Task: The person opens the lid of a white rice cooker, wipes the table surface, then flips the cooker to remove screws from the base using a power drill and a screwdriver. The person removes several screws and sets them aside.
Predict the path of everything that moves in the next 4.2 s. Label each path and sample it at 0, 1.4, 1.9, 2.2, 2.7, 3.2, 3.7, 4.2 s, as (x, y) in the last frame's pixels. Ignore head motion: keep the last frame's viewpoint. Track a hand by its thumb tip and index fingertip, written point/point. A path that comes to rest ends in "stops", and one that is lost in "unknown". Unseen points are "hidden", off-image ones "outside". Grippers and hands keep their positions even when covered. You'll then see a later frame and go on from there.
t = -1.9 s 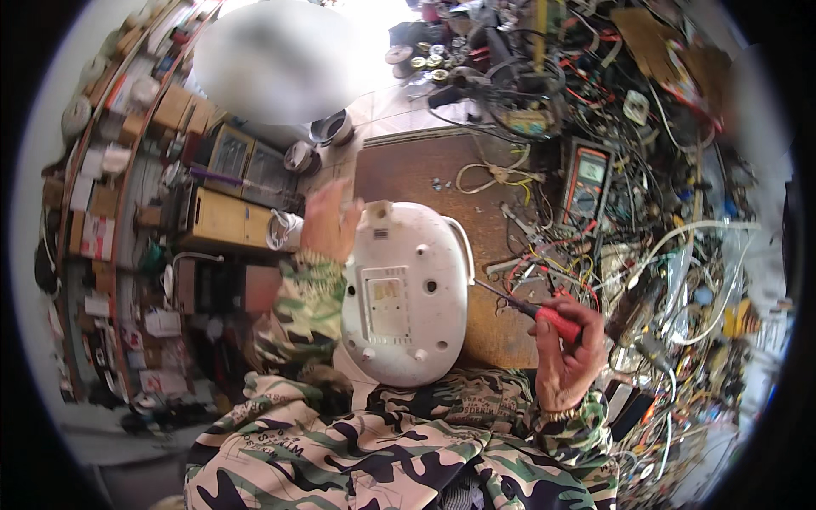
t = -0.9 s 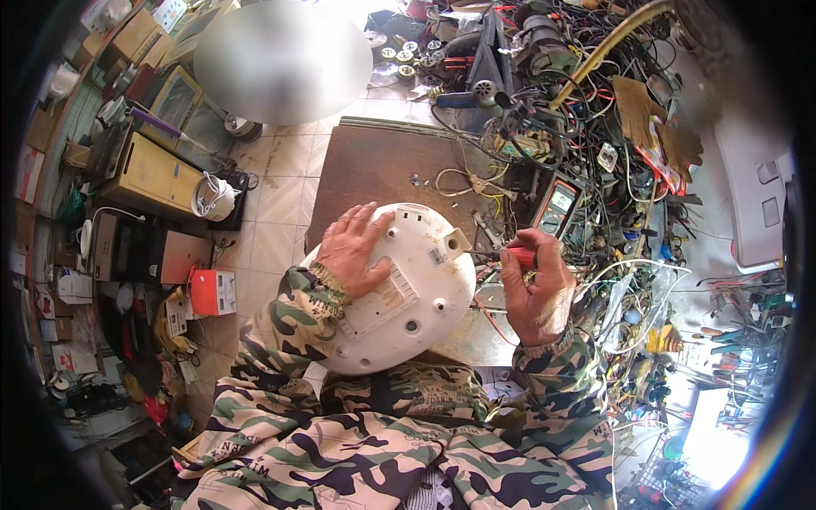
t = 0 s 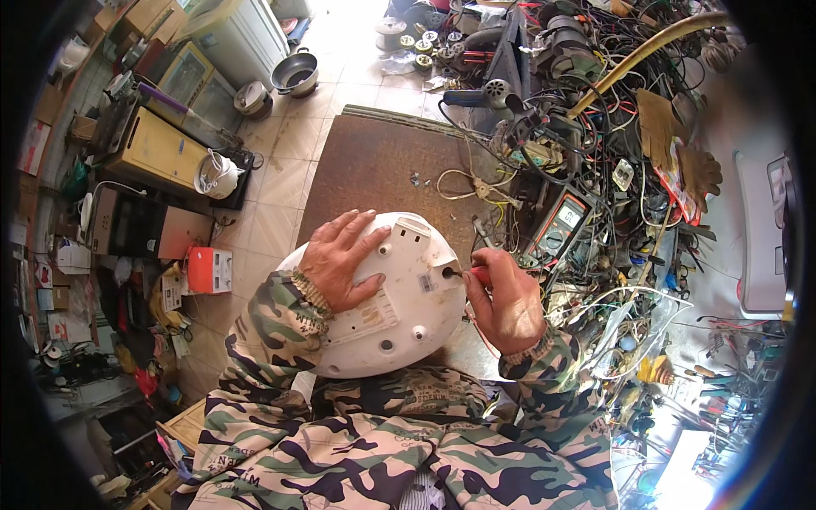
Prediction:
red-handled screwdriver: (474, 274) (462, 274) (455, 274) (450, 271) hidden hidden hidden hidden
left hand: (374, 278)/(382, 227) (376, 278)/(384, 227) (376, 278)/(384, 227) (382, 278)/(388, 228) (388, 276)/(391, 226) stops
right hand: (468, 277)/(477, 258) (458, 284)/(463, 267) (447, 279)/(458, 274) (444, 281)/(459, 283) (440, 277)/(451, 271) (453, 284)/(451, 278) (453, 271)/(455, 267) (443, 276)/(451, 264)

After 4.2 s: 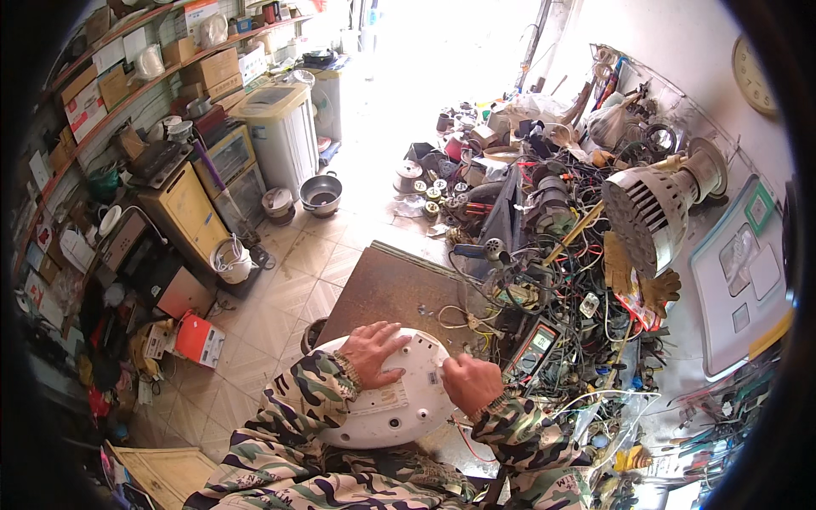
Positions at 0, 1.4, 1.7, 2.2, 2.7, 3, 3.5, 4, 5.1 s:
red-handled screwdriver: hidden (452, 370) (449, 369) (449, 366) (449, 368) (448, 366) (451, 366) (457, 362) (495, 324)
left hand: (400, 372)/(406, 336) (398, 371)/(406, 336) (396, 372)/(404, 335) (397, 370)/(405, 334) (397, 370)/(405, 334) (397, 370)/(405, 334) (396, 371)/(405, 334) (396, 370)/(404, 333) (414, 315)/(412, 302)
right hand: (444, 375)/(451, 367) (441, 370)/(457, 364) (445, 371)/(457, 365) (441, 369)/(455, 365) (452, 372)/(458, 363) (445, 370)/(454, 361) (466, 377)/(463, 364) (469, 374)/(462, 357) (491, 328)/(498, 321)

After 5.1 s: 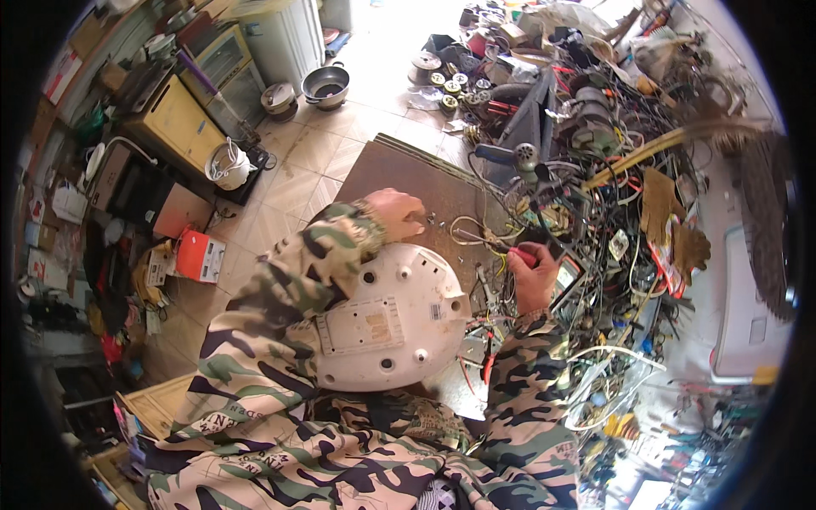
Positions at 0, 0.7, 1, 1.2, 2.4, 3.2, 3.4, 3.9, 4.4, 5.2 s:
red-handled screwdriver: (518, 255) (507, 264) (501, 280) (472, 283) stops
left hand: (419, 230)/(417, 212) (423, 239)/(424, 233) (410, 207)/(402, 200) (350, 202)/(349, 194) (310, 309)/(313, 268) (305, 282)/(330, 266) (304, 289)/(329, 267) (195, 243)/(206, 222) (318, 311)/(315, 266) (309, 304)/(311, 264)
right hand: (510, 253)/(519, 246) (503, 266)/(509, 263) (510, 300)/(522, 290) (519, 317)/(514, 312) (437, 356)/(451, 327) (445, 362)/(447, 338) (443, 358)/(434, 331) (516, 382)/(524, 357) (429, 358)/(450, 331) (372, 398)/(419, 372)

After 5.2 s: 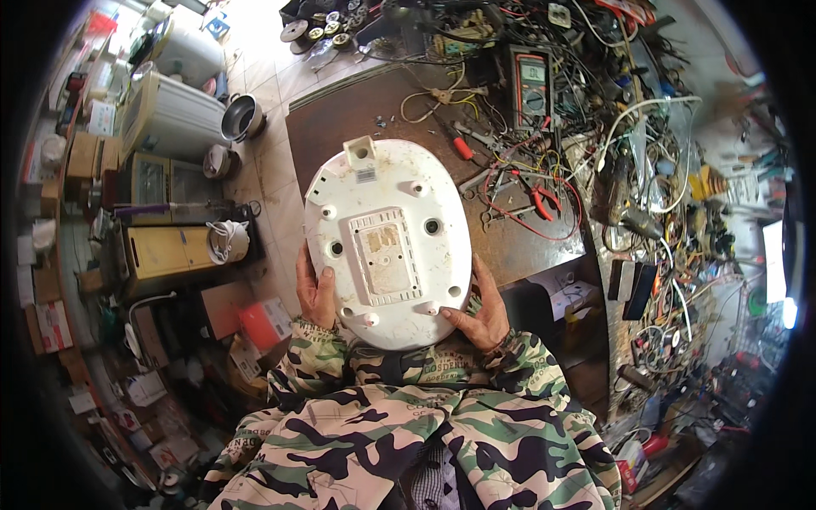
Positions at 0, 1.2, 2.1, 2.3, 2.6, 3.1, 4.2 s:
white rice cooker: (388, 245) (369, 243) (384, 247) (385, 245) (380, 244) (385, 244) (392, 246)
left hand: (328, 269)/(309, 238) (278, 210)/(288, 197) (315, 300)/(319, 279) (321, 304)/(312, 280) (324, 311)/(311, 293) (329, 301)/(328, 299) (400, 155)/(385, 141)
right hand: (444, 311)/(472, 255) (431, 324)/(453, 272) (459, 285)/(469, 243) (443, 303)/(469, 257) (439, 308)/(470, 279) (445, 301)/(467, 295) (445, 297)/(468, 289)

